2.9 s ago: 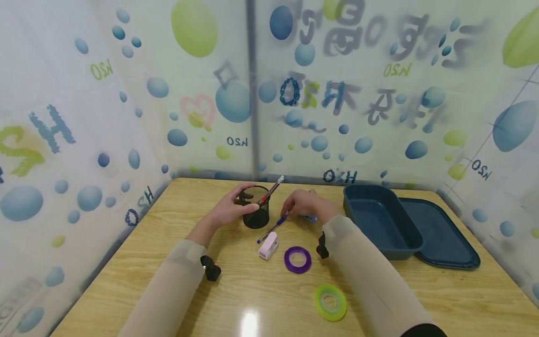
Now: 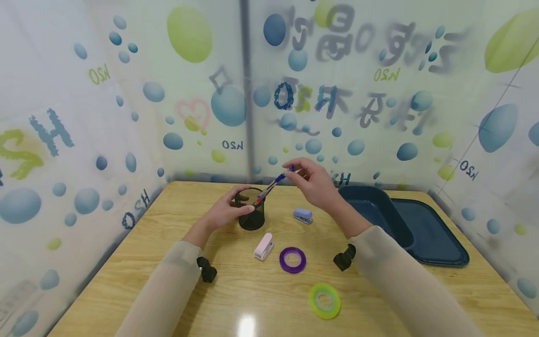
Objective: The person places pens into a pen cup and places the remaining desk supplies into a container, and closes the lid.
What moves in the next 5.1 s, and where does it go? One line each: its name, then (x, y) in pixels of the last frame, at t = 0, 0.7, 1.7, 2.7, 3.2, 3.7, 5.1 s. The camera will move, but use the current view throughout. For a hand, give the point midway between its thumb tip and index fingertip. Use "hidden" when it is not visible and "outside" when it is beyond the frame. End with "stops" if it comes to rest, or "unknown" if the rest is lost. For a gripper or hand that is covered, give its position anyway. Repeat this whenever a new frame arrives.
blue pen: (275, 183) (262, 199) (255, 204) stops
left hand: (247, 196) (247, 196) (247, 196) (225, 191) (243, 209) (292, 248) (321, 297)
right hand: (280, 170) (272, 190) (291, 207) (328, 221) (348, 231) (394, 225) (398, 231)

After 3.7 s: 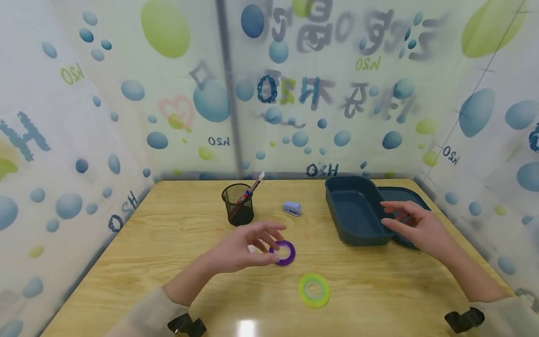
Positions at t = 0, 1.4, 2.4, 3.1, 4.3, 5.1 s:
green tape roll: (314, 290) (314, 290) (313, 292) (317, 291) (356, 221) (364, 213)
left hand: (278, 242) (309, 288) (310, 292) (313, 291) (352, 223) (362, 214)

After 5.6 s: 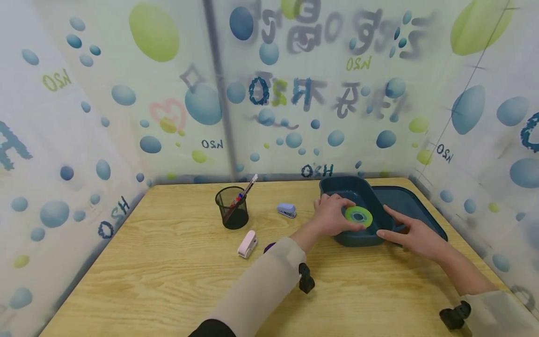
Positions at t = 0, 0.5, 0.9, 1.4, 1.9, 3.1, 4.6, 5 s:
green tape roll: (358, 217) (355, 229) stops
pink stapler: (248, 244) (248, 244) (248, 244) (248, 244) (248, 244) (248, 242) (329, 203) (342, 197)
left hand: (356, 217) (352, 214) (337, 218) (295, 232) (249, 239) (245, 242) (326, 203) (338, 196)

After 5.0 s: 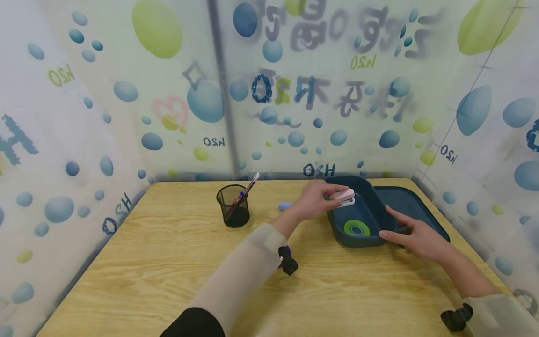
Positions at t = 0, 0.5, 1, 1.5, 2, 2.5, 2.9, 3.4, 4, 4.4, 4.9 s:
pink stapler: (344, 198) (347, 202) (343, 209) stops
purple tape roll: (284, 255) (284, 255) (284, 255) (284, 255) (284, 255) (284, 255) (284, 255) (277, 256) (277, 252) (286, 245) (308, 232)
left hand: (340, 196) (344, 199) (346, 202) (328, 199) (306, 218) (280, 240) (271, 253) (273, 255) (275, 253) (283, 246) (306, 233)

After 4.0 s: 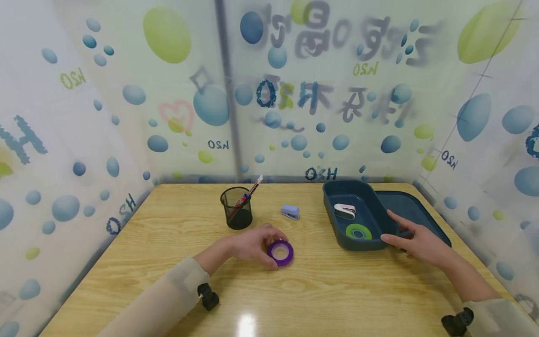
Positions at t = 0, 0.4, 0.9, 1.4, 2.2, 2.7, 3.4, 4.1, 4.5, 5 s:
purple tape roll: (280, 253) (289, 246) (311, 234) (339, 218) (365, 220) (358, 233) stops
left hand: (278, 255) (286, 247) (309, 235) (337, 220) (362, 220) (359, 217) (311, 201) (291, 209) stops

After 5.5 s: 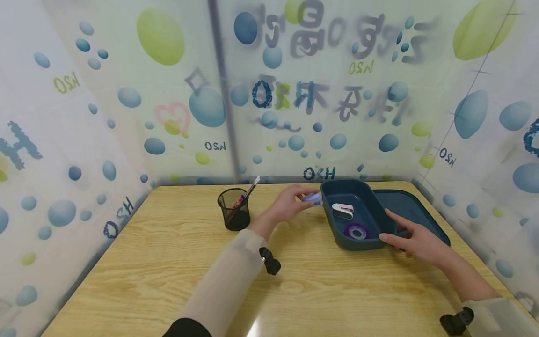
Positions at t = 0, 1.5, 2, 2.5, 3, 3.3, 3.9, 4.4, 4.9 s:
light blue stapler: (312, 198) (343, 216) stops
left hand: (312, 197) (343, 206) (329, 210) (337, 224) stops
right hand: (379, 223) (380, 223) (380, 223) (379, 223) (380, 223) (379, 223) (411, 227) (434, 248) (435, 252)

